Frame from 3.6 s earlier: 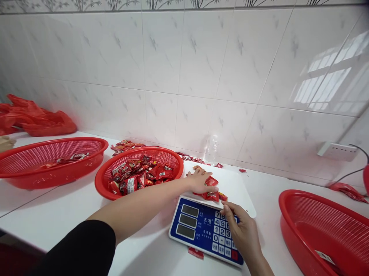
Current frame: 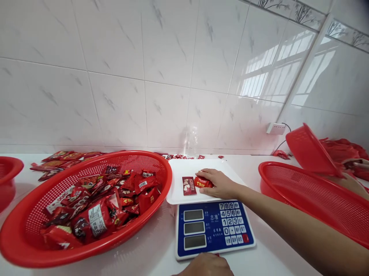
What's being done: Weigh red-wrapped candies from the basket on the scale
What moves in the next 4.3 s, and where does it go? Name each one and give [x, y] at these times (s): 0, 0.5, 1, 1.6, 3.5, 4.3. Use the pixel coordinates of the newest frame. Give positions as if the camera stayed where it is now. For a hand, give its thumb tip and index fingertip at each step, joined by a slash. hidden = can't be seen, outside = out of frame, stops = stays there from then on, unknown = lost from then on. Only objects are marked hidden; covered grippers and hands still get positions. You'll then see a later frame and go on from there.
red snack pouch with gold print: [202, 182] [200, 178] [207, 178] [206, 181] [243, 157] hidden
right hand: [200, 192]/[196, 174] [202, 178]/[202, 173] [209, 158]/[209, 167] [224, 184]/[222, 182] [236, 158]/[238, 157] [232, 171]/[231, 165]

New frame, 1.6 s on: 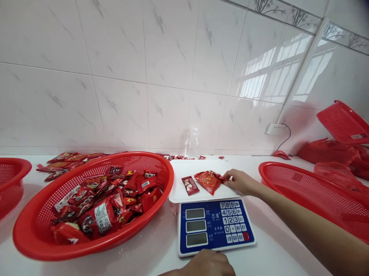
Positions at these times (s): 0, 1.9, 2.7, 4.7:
red snack pouch with gold print: [208, 181] [243, 157] hidden hidden
right hand: [225, 183]/[223, 182] [236, 158]/[238, 157] [233, 170]/[232, 165] unknown

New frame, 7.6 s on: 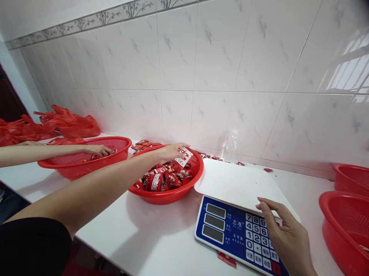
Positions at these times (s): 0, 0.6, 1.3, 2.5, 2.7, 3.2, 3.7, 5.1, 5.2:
white and red patterned packet: [184, 157] [232, 181] [251, 191] stops
small red packet with white lettering: hidden hidden hidden [216, 177] [224, 180] [226, 179] [226, 179] hidden hidden
left hand: [186, 158]/[191, 147] [244, 185]/[241, 171] [201, 160]/[201, 152] [224, 192]/[229, 175] [224, 186]/[225, 165] [163, 176]/[157, 171] [169, 168]/[166, 164] [228, 148]/[225, 147] [227, 149]/[225, 146]
right hand: [261, 206]/[259, 202] [256, 212]/[249, 204] [260, 200]/[245, 195] [244, 213]/[233, 205] [244, 213]/[233, 205] [242, 216]/[232, 209] [242, 215]/[232, 208] [248, 211]/[235, 204] [248, 212]/[236, 204]

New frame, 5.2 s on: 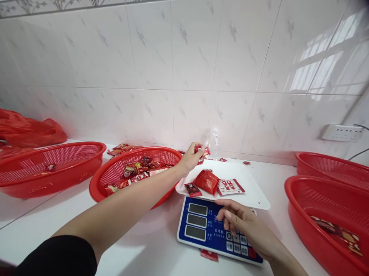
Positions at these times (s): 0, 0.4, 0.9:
small red-wrapped candy: [202, 151] [205, 166] [202, 178]
left hand: [206, 150]/[204, 147] [209, 162]/[208, 157] [211, 163]/[210, 163]

